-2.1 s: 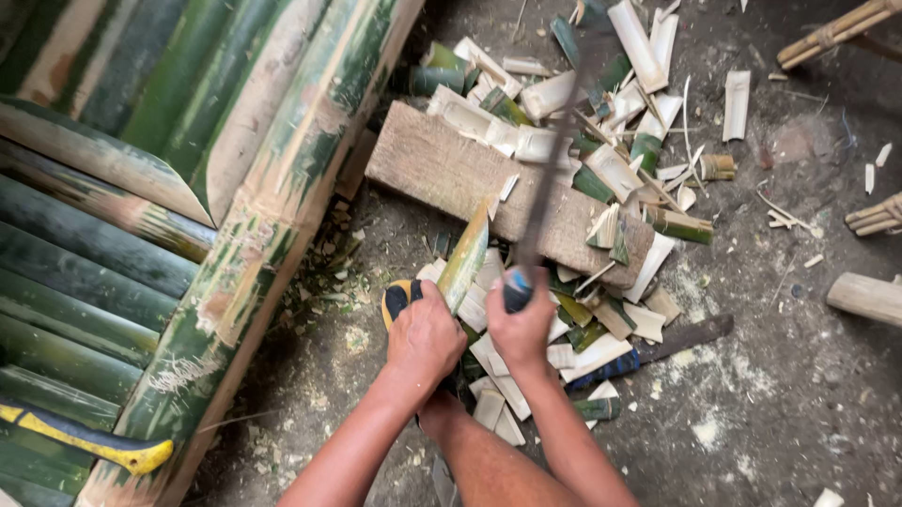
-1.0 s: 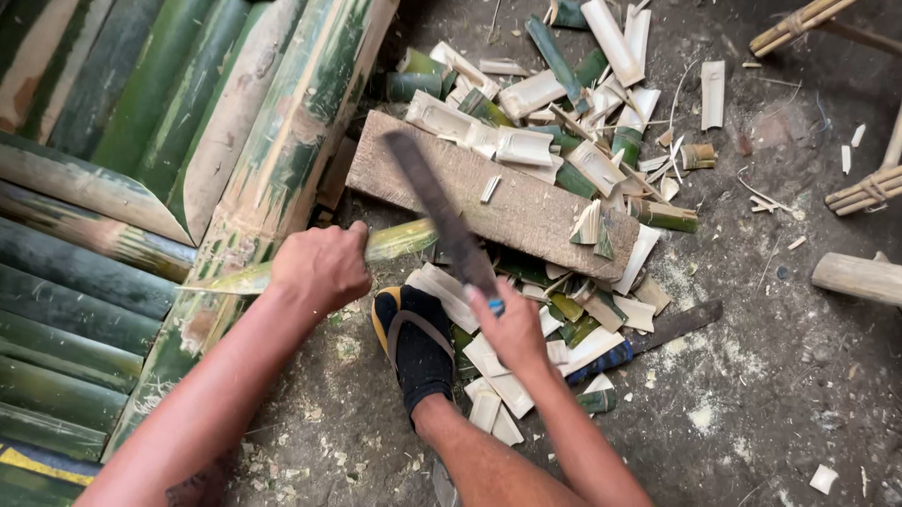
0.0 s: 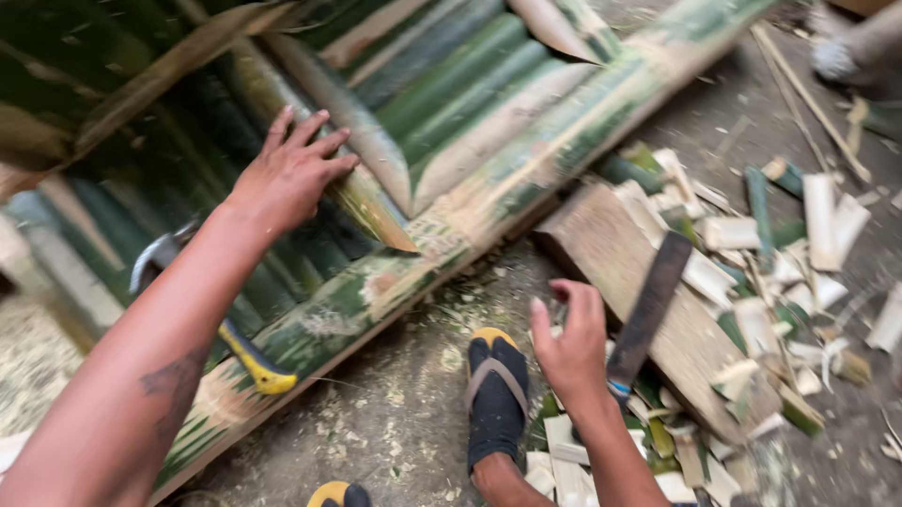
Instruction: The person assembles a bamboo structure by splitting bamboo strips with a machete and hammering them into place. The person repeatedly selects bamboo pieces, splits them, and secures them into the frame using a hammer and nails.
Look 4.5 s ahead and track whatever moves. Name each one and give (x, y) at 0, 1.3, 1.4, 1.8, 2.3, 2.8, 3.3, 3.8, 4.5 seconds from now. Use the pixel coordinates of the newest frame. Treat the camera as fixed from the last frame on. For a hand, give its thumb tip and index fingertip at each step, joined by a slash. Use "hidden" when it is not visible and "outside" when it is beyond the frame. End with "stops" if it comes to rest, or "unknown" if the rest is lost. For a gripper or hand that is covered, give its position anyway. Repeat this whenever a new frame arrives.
pointed yellow-green bamboo strip: (327, 158) (290, 198) (290, 198) (290, 198) (290, 198) (290, 198) (290, 198) (298, 179) (288, 183)
yellow and black claw hammer: (218, 321) (218, 321) (217, 359) outside outside outside (311, 204) (287, 144) (254, 151)
left hand: (313, 191)/(352, 156) (24, 488)/(19, 462) outside outside outside outside (206, 238)/(207, 225) (244, 141)/(249, 137) (241, 138)/(245, 130)
right hand: (539, 306)/(554, 287) (282, 373)/(287, 329) (233, 395)/(238, 344) outside outside outside (350, 247)/(365, 251) (318, 200)/(338, 200) (290, 196)/(313, 196)

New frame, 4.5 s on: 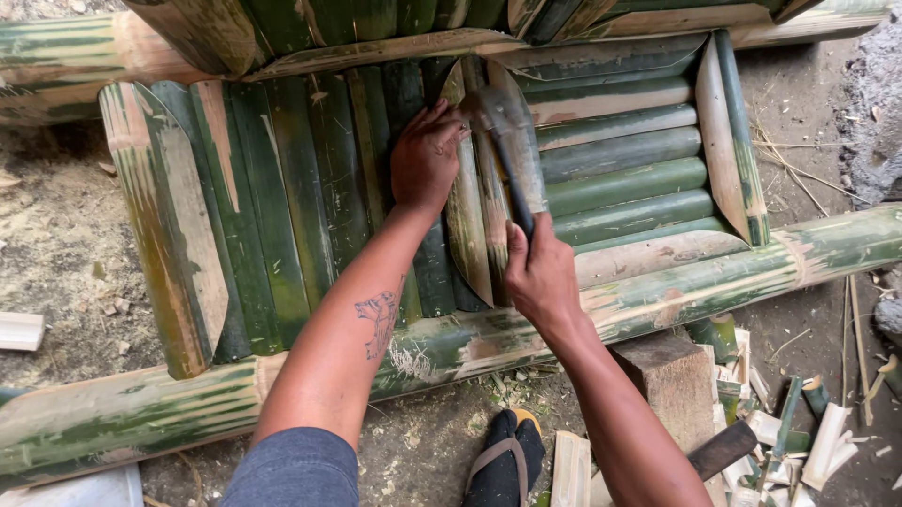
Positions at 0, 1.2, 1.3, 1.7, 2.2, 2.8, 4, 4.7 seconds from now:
yellow and black claw hammer: (510, 176) (513, 188) (516, 164) (543, 168) (496, 167) (527, 177) outside outside
left hand: (454, 131)/(459, 124) (476, 194)/(447, 93) (475, 190)/(447, 91) (476, 188)/(449, 91) (481, 189)/(449, 88) (482, 185)/(445, 90) outside outside
right hand: (513, 230)/(525, 237) (521, 228)/(526, 229) (519, 217)/(524, 224) (530, 228)/(532, 232) (523, 226)/(526, 227) (520, 219)/(528, 233) outside outside

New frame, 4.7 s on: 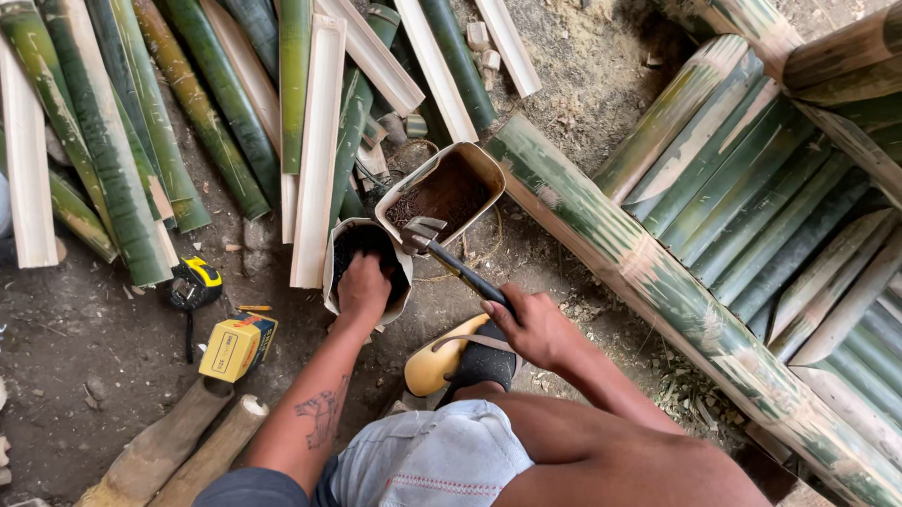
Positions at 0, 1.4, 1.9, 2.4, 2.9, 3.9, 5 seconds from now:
yellow and black claw hammer: (462, 270) (822, 401) (841, 404) (863, 391) (832, 383) (849, 393) (857, 403)
left hand: (383, 275)/(378, 264) (801, 316)/(804, 317) (804, 325)/(809, 327) (804, 316)/(816, 324) (808, 319)/(813, 323) (774, 342)/(806, 322) (774, 344)/(832, 292)
right hand: (487, 306)/(501, 313) (803, 423)/(779, 435) (820, 429)/(800, 433) (838, 409)/(826, 411) (810, 408)/(804, 410) (823, 418)/(840, 430) (780, 356)/(791, 365)

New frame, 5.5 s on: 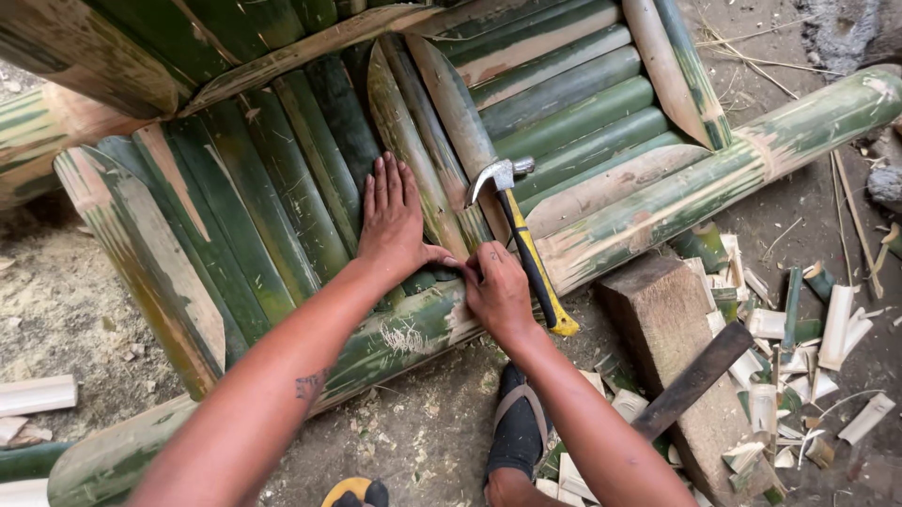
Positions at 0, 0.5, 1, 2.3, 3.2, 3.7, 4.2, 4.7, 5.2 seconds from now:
yellow and black claw hammer: (524, 242) (518, 218) (506, 269) (535, 277) (481, 244) (478, 242) (509, 253) (501, 272) hidden
left hand: (451, 265)/(398, 166) (448, 255)/(392, 165) (448, 254)/(392, 167) (444, 256)/(387, 167) (444, 250)/(385, 163) (441, 253)/(383, 165) (437, 251)/(427, 196) (140, 454)/(126, 442) outside
right hand: (463, 267)/(475, 265) (534, 267)/(549, 257) (514, 316)/(517, 300) (515, 303)/(512, 269) (495, 273)/(504, 269) (498, 273)/(512, 274) (524, 284)/(535, 299) (486, 316)/(486, 282) outside

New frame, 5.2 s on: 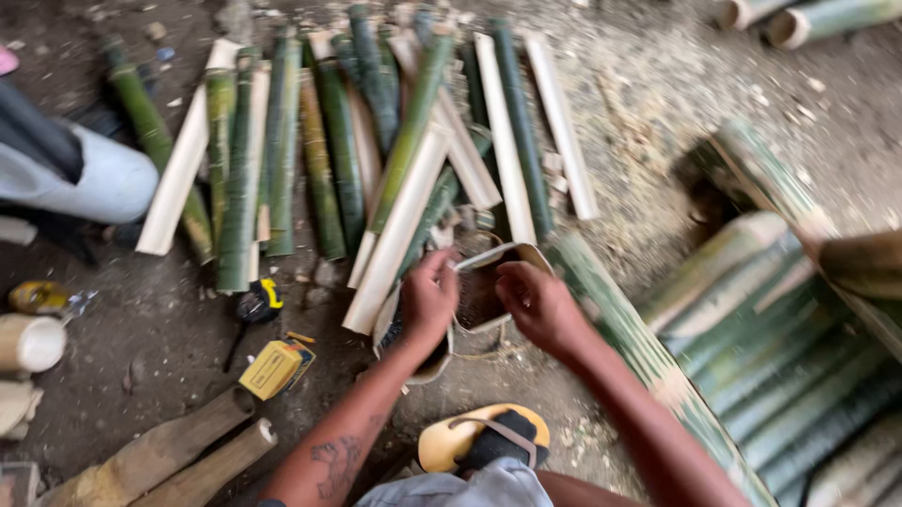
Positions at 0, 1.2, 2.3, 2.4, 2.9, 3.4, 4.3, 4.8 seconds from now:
scratched green bamboo slat: (440, 204) (440, 204) (440, 204) (440, 204) (440, 204) (440, 204) (440, 204) (438, 183)
long green bamboo slat: (342, 155) (342, 155) (342, 155) (342, 155) (321, 112) (341, 133) (363, 118) (323, 154)
left hand: (449, 266)/(452, 255) (415, 227)/(353, 207) (385, 209)/(348, 185) (372, 213)/(322, 193) (357, 198)/(345, 187) (379, 210)/(361, 209) (369, 219)/(350, 218) (430, 234)/(412, 220)
right hand: (504, 292)/(502, 276) (446, 302)/(445, 296) (440, 310)/(442, 299) (439, 310)/(441, 301) (423, 321)/(423, 310) (428, 319)/(428, 311) (433, 313)/(431, 307) (445, 307)/(444, 302)

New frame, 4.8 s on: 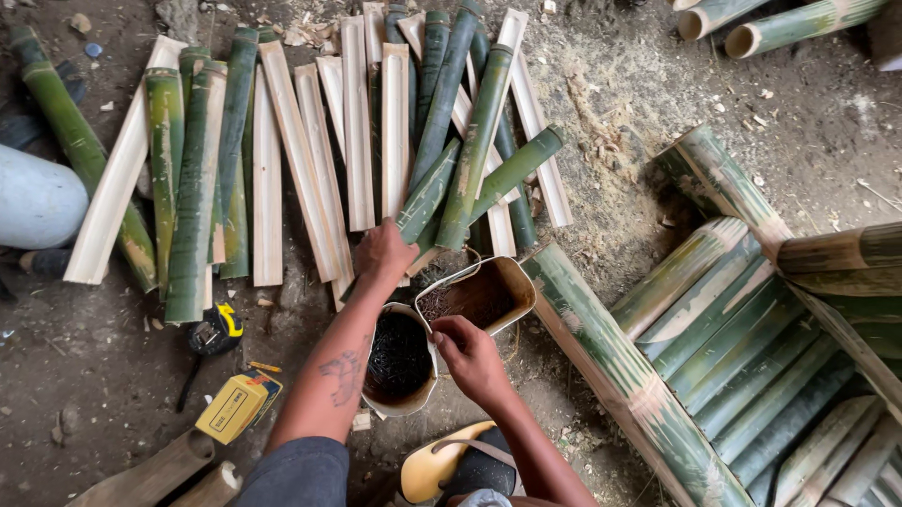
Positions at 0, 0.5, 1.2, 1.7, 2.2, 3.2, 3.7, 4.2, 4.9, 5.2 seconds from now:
wide green bamboo slat with pale edge: (196, 190) (196, 190) (196, 190) (183, 179) (522, 244) (759, 448) (789, 399) outside outside outside
scratched green bamboo slat: (424, 197) (327, 181) (349, 184) (349, 184) (349, 184) hidden hidden hidden hidden hidden
left hand: (415, 250)/(395, 234) (334, 262)/(316, 258) (345, 289)/(339, 284) (191, 276)/(167, 267) (430, 310)/(414, 277) (752, 437)/(726, 411) (787, 449)/(841, 422) outside outside outside
right hand: (435, 336)/(433, 328) (443, 320)/(441, 312) (367, 315)/(363, 305) (320, 355)/(316, 344) (537, 335)/(542, 281) (683, 493)/(709, 471) outside outside outside outside

